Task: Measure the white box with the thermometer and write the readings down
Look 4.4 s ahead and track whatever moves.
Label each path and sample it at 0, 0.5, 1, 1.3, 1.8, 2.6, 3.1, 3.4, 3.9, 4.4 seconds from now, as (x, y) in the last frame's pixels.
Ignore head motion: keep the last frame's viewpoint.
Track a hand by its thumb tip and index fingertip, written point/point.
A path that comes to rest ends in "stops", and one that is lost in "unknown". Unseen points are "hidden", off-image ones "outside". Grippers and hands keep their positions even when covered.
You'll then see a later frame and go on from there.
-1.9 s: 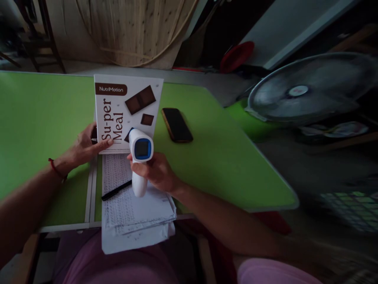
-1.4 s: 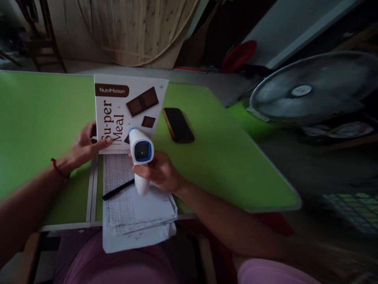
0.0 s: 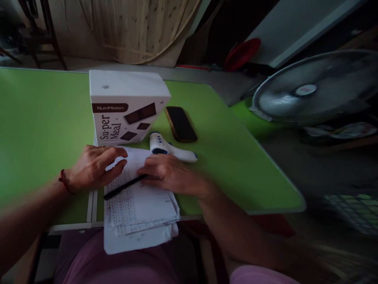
black pen: (126, 185) (189, 151) (162, 156) (159, 158) (159, 157) (160, 157) stops
left hand: (124, 160)/(126, 161) (121, 153)/(124, 151) (123, 167)/(122, 165) (122, 168)/(124, 164) stops
right hand: (142, 182)/(140, 180) (149, 152)/(153, 152) (137, 154)/(140, 157) (136, 155)/(139, 157) (137, 155)/(139, 158) (138, 155)/(140, 158) (140, 153)/(141, 157) stops

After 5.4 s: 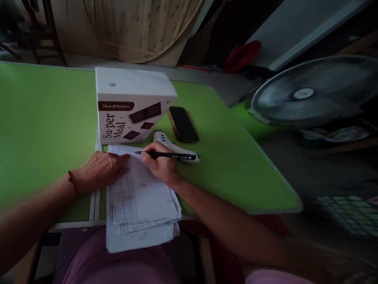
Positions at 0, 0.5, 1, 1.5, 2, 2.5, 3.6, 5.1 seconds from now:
white Super Meal box: (132, 105) (132, 105) (131, 107) (123, 97) (132, 110) stops
white and blue infrared thermometer: (173, 148) (173, 148) (170, 147) (179, 126) (154, 155) (149, 156) stops
black pen: (167, 155) (148, 179) (125, 174) stops
left hand: (122, 167)/(126, 160) (124, 165)/(122, 166) (118, 138)/(102, 111) (115, 128)/(108, 117) (122, 137)/(115, 129) stops
right hand: (143, 152)/(145, 155) (150, 158)/(143, 159) (164, 154)/(159, 143) (167, 141)/(173, 131) (145, 162)/(146, 162) (138, 163)/(142, 164) (137, 159)/(142, 163) (135, 165)/(143, 164)

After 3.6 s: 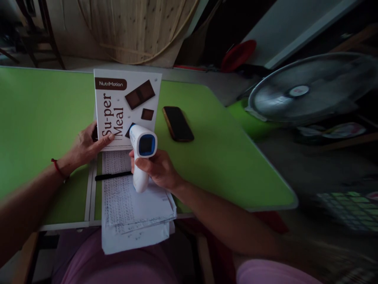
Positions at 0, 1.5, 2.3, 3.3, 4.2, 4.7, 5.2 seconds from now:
white and blue infrared thermometer: (142, 155) (142, 155) (156, 148) (164, 147) stops
black pen: (119, 175) (119, 175) (119, 175) (121, 174) (165, 160) (157, 157) (154, 158)
left hand: (116, 137)/(112, 132) (117, 139)/(110, 133) (108, 136)/(98, 118) (108, 135)/(93, 112) (120, 166)/(123, 163) (120, 170)/(122, 164) (120, 170)/(122, 164)
right hand: (131, 159)/(136, 163) (130, 165)/(138, 164) (158, 156)/(155, 150) (142, 166)/(139, 162) (136, 159)/(139, 157) (134, 156)/(137, 158) (132, 156)/(135, 159)

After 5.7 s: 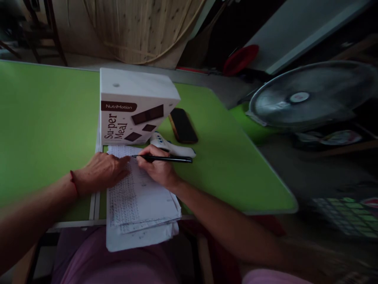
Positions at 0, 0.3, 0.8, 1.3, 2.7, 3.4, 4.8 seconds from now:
black pen: (162, 159) (164, 158) (165, 158) (164, 158) (166, 158) (171, 159) (125, 178)
left hand: (124, 169)/(125, 163) (124, 169)/(126, 162) (124, 169)/(126, 163) (124, 169)/(126, 163) (123, 169)/(126, 162) (123, 168)/(126, 163) (117, 137)/(105, 115)

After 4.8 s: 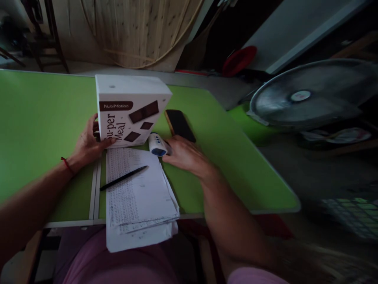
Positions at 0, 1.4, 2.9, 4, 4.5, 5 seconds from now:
left hand: (116, 139)/(104, 118) (118, 134)/(114, 132) (119, 137)/(114, 133) (119, 138)/(114, 133) (120, 139)/(114, 133) (114, 137)/(105, 122)

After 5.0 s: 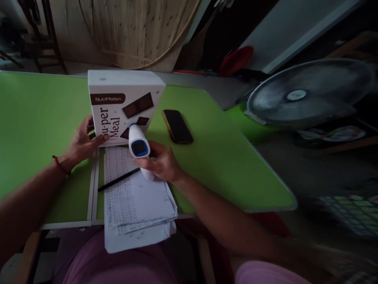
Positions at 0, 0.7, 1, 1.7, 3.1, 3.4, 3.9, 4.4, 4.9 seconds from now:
white and blue infrared thermometer: (141, 151) (161, 148) stops
black pen: (120, 178) (120, 178) (120, 178) (150, 137) (156, 158) stops
right hand: (133, 160)/(138, 156) (162, 158)/(161, 153) (161, 159)/(160, 150) (143, 156)/(145, 157) (135, 159)/(138, 162) (136, 158)/(139, 161) stops

